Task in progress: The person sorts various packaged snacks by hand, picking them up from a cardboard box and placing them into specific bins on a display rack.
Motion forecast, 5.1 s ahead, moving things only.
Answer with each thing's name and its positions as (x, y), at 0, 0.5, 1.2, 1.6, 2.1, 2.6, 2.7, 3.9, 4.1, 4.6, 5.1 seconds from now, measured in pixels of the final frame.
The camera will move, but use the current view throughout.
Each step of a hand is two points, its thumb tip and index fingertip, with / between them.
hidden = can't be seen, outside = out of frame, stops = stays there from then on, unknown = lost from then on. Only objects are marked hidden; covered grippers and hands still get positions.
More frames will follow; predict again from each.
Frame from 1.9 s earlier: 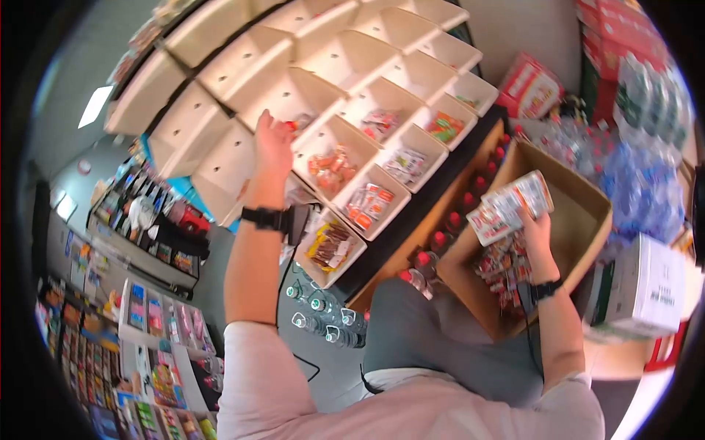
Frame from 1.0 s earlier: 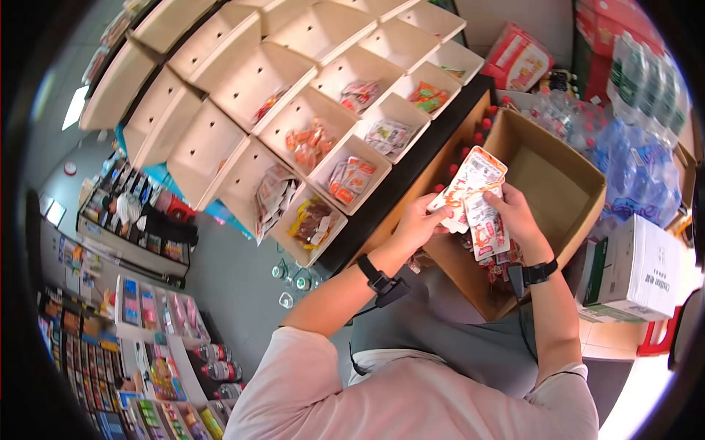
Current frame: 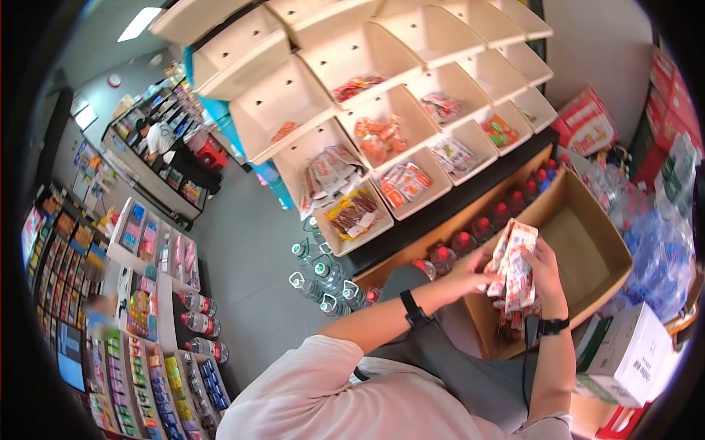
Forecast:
bunch of white and orange snack packets: (514, 264) (492, 265) (493, 257) (481, 265) (458, 244) (351, 163) (321, 138) hidden hidden hidden hidden
left hand: (498, 276)/(498, 251) (488, 269)/(493, 262) (490, 276)/(491, 260) (473, 282)/(476, 267) (452, 263)/(459, 245) (354, 195)/(345, 177) (325, 169)/(314, 154) (494, 240)/(496, 242) (497, 244)/(499, 245) (502, 247)/(504, 250) (502, 249)/(504, 251)
right hand: (523, 251)/(522, 240) (506, 248)/(501, 243) (523, 234)/(508, 233) (527, 252)/(509, 257) (510, 252)/(499, 253) (538, 260)/(531, 259) (535, 260)/(530, 260) (533, 281)/(534, 285) (524, 270)/(528, 276) (513, 261)/(518, 271) (513, 271)/(518, 272)

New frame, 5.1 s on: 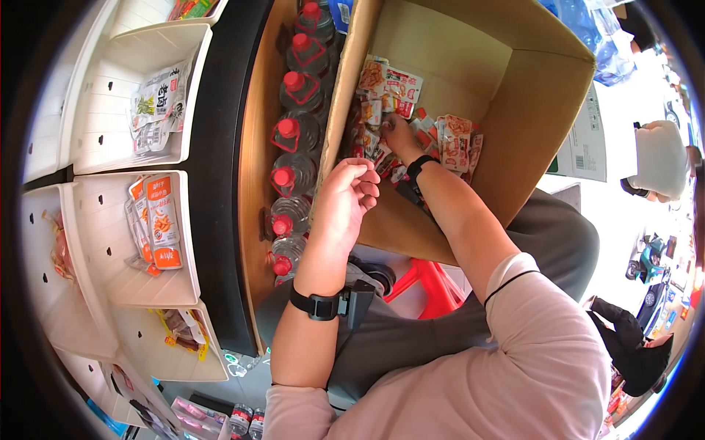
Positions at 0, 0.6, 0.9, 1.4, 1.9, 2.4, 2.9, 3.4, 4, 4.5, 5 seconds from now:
large orange and white snack packet: (372, 77) (372, 77) (372, 77) (376, 86) (379, 107) (373, 116) (372, 117) (424, 120) (496, 215) (540, 134) (550, 125)
bunch of red, yellow and silver snack packets: hidden hidden hidden hidden hidden hidden (369, 98) (390, 83) (416, 146) (388, 130) (379, 168)
small pale blue and yellow snack packet: hidden hidden hidden hidden hidden hidden hidden (392, 127) (433, 232) (488, 144) (488, 123)
left hand: (360, 167)/(367, 166) (360, 168)/(366, 165) (359, 164)/(366, 161) (362, 170)/(368, 169) (369, 169)/(375, 170) (370, 172)/(378, 171) (373, 170)/(380, 170) (365, 163)/(372, 161) (418, 178)/(404, 135) (359, 129)/(353, 108) (349, 144)/(382, 138)
right hand: (380, 128)/(387, 122) (374, 109)/(386, 112) (377, 125)/(383, 115) (386, 107)/(396, 70) (394, 124)/(395, 104) (386, 124)/(390, 115) (377, 127)/(388, 103) (424, 118)/(425, 103) (495, 211)/(476, 170) (541, 123)/(532, 95) (555, 107)/(544, 76)

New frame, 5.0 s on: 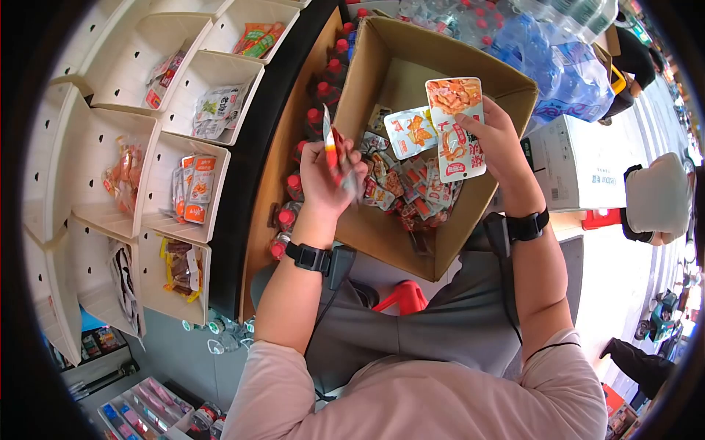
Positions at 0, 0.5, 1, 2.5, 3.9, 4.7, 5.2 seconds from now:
large orange and white snack packet: (457, 129) (449, 126) (437, 125) (425, 138) (371, 178) hidden hidden
bunch of red, yellow and silver snack packets: (338, 154) (324, 169) (335, 169) (290, 201) hidden hidden hidden
small pale blue and yellow snack packet: (411, 132) (399, 123) (385, 120) hidden hidden hidden hidden
left hand: (323, 138)/(341, 137) (305, 142)/(336, 143) (324, 139)/(349, 143) (268, 188)/(292, 178) (377, 237)/(360, 218) (122, 304)/(150, 296) (327, 189)/(333, 192)
right hand: (458, 115)/(455, 98) (452, 112)/(446, 95) (439, 114)/(440, 99) (430, 124)/(423, 104) (380, 165)/(362, 143) (429, 153)/(417, 153) (415, 174)/(416, 170)

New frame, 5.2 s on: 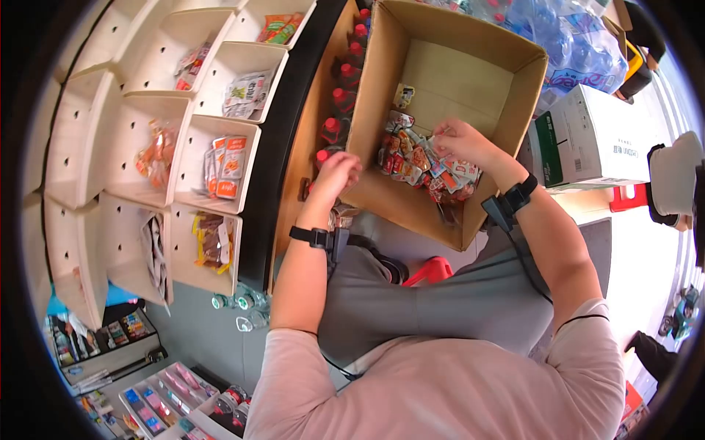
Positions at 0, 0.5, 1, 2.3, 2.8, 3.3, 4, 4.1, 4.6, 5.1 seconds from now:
pair of white packets with orange ends: hidden hidden hidden (394, 130) (396, 126) (352, 102) (378, 119) (384, 124) (375, 118) (347, 124)
pair of red, yellow and white snack packets: hidden hidden hidden (419, 144) (436, 157) (442, 134) (430, 116) (431, 110) (428, 78) (426, 86)
left hand: (353, 157)/(359, 160) (370, 187)/(367, 183) (372, 191)/(369, 186) (374, 166)/(368, 157) (393, 135)/(401, 127) (349, 109)/(344, 102) (384, 125)/(380, 107) (389, 129)/(389, 114) (382, 124)/(385, 108) (355, 118)/(363, 106)
right hand: (435, 138)/(436, 136) (410, 171)/(413, 155) (390, 162)/(406, 161) (402, 143)/(403, 139) (415, 158)/(416, 142) (446, 136)/(447, 118) (435, 97)/(423, 102) (435, 94)/(425, 97) (436, 77)/(426, 75) (434, 83)/(428, 86)

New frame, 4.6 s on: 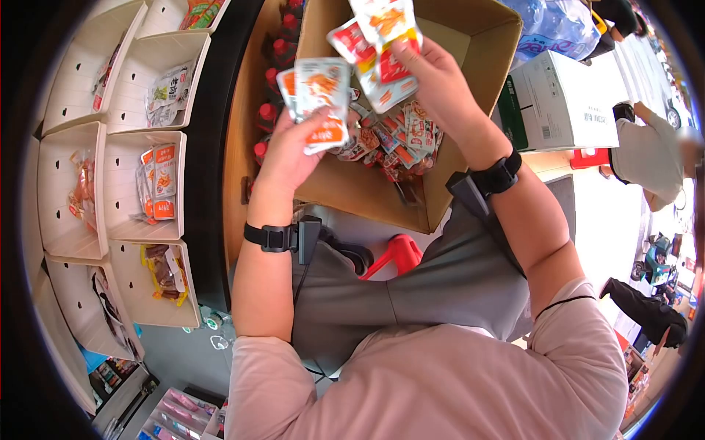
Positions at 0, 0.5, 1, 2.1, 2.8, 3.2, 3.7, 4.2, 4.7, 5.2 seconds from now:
pair of white packets with orange ends: (317, 102) (284, 113) (326, 132) (288, 117) (208, 141) (217, 145) (188, 160) (209, 142) (190, 150) (197, 145)
pair of red, yellow and white snack packets: (380, 46) (378, 56) (369, 77) (328, 89) hidden hidden hidden hidden hidden hidden
left hand: (328, 109)/(330, 88) (293, 105)/(301, 88) (310, 103)/(311, 90) (314, 128)/(302, 94) (205, 128)/(225, 121) (197, 134)/(221, 112) (173, 149)/(185, 111) (211, 128)/(218, 98) (198, 134)/(224, 105) (199, 137)/(223, 106)
right hand: (398, 44)/(383, 42) (392, 51)/(382, 56) (363, 69)/(350, 72) (320, 136)/(308, 113) unknown

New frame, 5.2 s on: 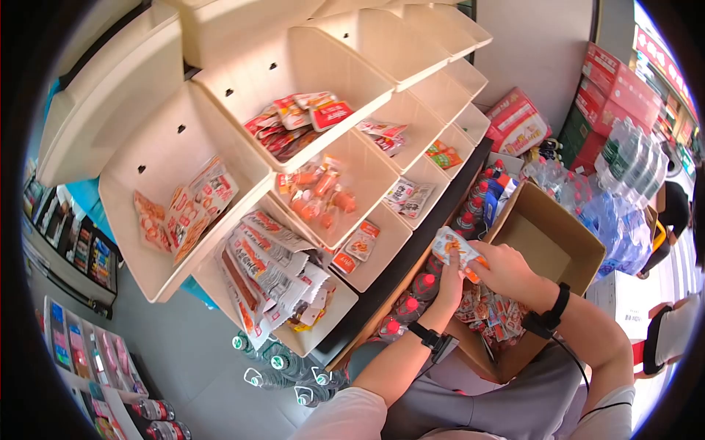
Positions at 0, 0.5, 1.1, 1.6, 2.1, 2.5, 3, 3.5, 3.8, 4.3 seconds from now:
pair of white packets with orange ends: (459, 255) (453, 241) (486, 245) (486, 259) (485, 259) (484, 261) (491, 265) (485, 252) (443, 217) (345, 251)
left hand: (450, 249)/(461, 242) (443, 249)/(469, 246) (481, 248)/(486, 247) (481, 255)/(491, 248) (479, 256)/(486, 251) (481, 258)/(484, 253) (493, 262)/(497, 258) (447, 256)/(476, 243) (441, 261)/(468, 267) (439, 264)/(457, 269)
right hand: (474, 264)/(473, 247) (478, 244)/(484, 239) (494, 253)/(495, 251) (488, 279)/(487, 268) (485, 279)/(486, 271) (490, 278)/(488, 275) (500, 280)/(496, 277) (502, 260)/(494, 269) (465, 230)/(453, 241) (519, 260)/(519, 266)

